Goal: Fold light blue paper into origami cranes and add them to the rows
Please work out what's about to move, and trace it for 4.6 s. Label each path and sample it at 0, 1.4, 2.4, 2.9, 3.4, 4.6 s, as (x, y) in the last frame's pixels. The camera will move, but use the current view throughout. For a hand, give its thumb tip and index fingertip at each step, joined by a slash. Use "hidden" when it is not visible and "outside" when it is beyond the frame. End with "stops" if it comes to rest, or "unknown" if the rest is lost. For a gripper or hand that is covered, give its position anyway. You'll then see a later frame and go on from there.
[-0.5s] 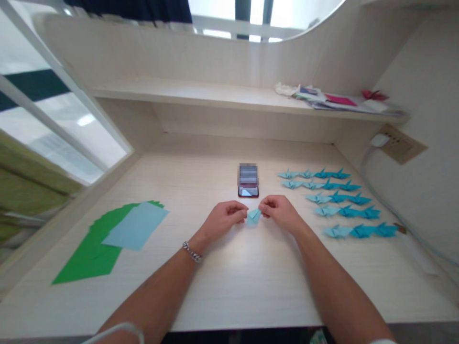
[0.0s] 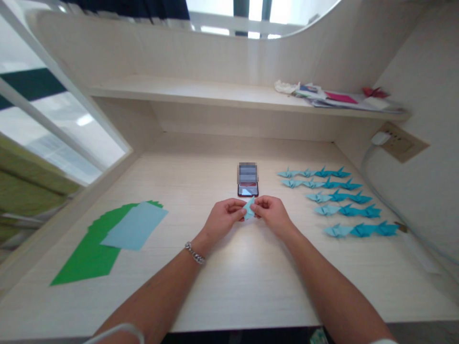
partly folded light blue origami paper: (250, 208) (247, 206) (242, 204) (249, 203) (248, 203) (241, 201)
left hand: (249, 212)/(250, 206) (248, 205)/(244, 210) (240, 198)/(245, 201) (248, 211)/(244, 193) (248, 213)/(247, 195) (239, 201)/(242, 201)
right hand: (249, 207)/(252, 207) (252, 201)/(253, 201) (251, 206)/(247, 204) (252, 200)/(254, 208) (252, 200)/(248, 205) (256, 195)/(250, 194)

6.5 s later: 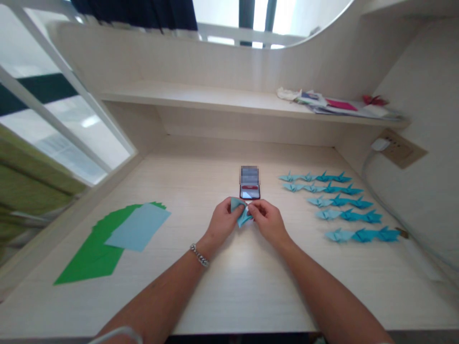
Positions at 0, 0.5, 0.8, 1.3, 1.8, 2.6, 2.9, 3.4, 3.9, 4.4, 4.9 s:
partly folded light blue origami paper: (241, 212) (243, 211) (243, 212) (246, 211) (245, 213) (249, 215) (249, 216) (249, 216) (246, 212) stops
left hand: (245, 207)/(245, 204) (248, 208)/(250, 205) (249, 209)/(251, 205) (251, 211)/(253, 203) (248, 212)/(252, 205) (247, 217)/(254, 210) (248, 217)/(254, 211) (248, 217)/(255, 212) (248, 211)/(250, 202) stops

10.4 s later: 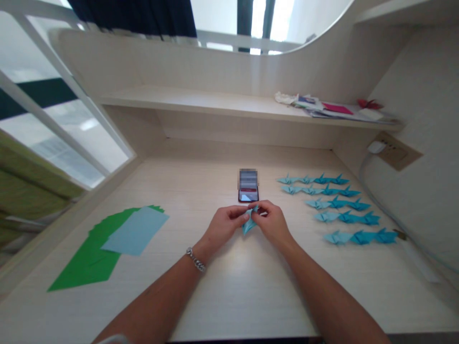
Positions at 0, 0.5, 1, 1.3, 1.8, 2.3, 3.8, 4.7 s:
left hand: (252, 217)/(255, 209) (252, 221)/(255, 214) (252, 217)/(255, 215) (253, 220)/(254, 221) (252, 220)/(254, 224) (253, 221)/(253, 227) (253, 223)/(251, 228) (248, 214)/(252, 217)

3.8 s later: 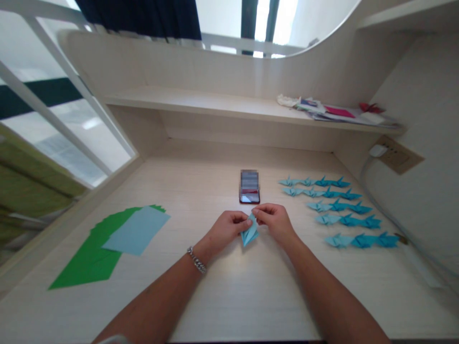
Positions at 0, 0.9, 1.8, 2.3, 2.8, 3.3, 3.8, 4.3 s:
partly folded light blue origami paper: (250, 230) (249, 223) (247, 220) (247, 221) (247, 220) (249, 214) (248, 213) (249, 220)
left hand: (254, 225)/(252, 229) (250, 215)/(253, 218) (249, 215)/(250, 213) (250, 214)/(252, 212) (249, 213)/(250, 211) (253, 216)/(249, 206) (255, 223)/(250, 207) (249, 214)/(248, 211)

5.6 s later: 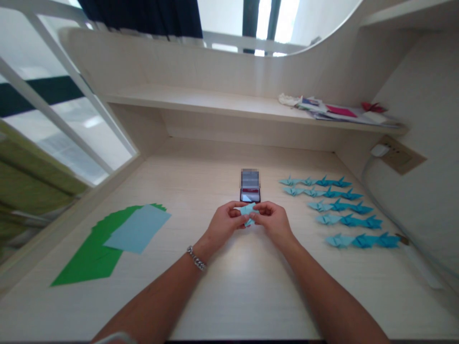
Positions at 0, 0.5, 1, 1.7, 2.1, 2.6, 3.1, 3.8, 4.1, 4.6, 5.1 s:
partly folded light blue origami paper: (248, 213) (253, 206) (255, 204) (253, 203) (253, 203) (254, 203) (251, 209) (252, 218) (247, 212) (248, 211) (248, 208)
left hand: (252, 217)/(249, 207) (253, 218)/(248, 212) (249, 214)/(251, 209) (250, 213)/(248, 207) (246, 209)/(247, 205) (245, 209)/(245, 202) (251, 214)/(247, 205) (257, 219)/(251, 224) (251, 212)/(246, 216) (249, 212)/(248, 212) (247, 209)/(246, 213)
right hand: (250, 215)/(253, 209) (256, 208)/(260, 204) (256, 207)/(262, 205) (255, 208)/(260, 208) (255, 208)/(261, 208) (256, 208)/(262, 207) (256, 208)/(264, 208) (253, 210)/(252, 213) (251, 210)/(253, 217) (246, 217)/(250, 221) (245, 218)/(246, 218)

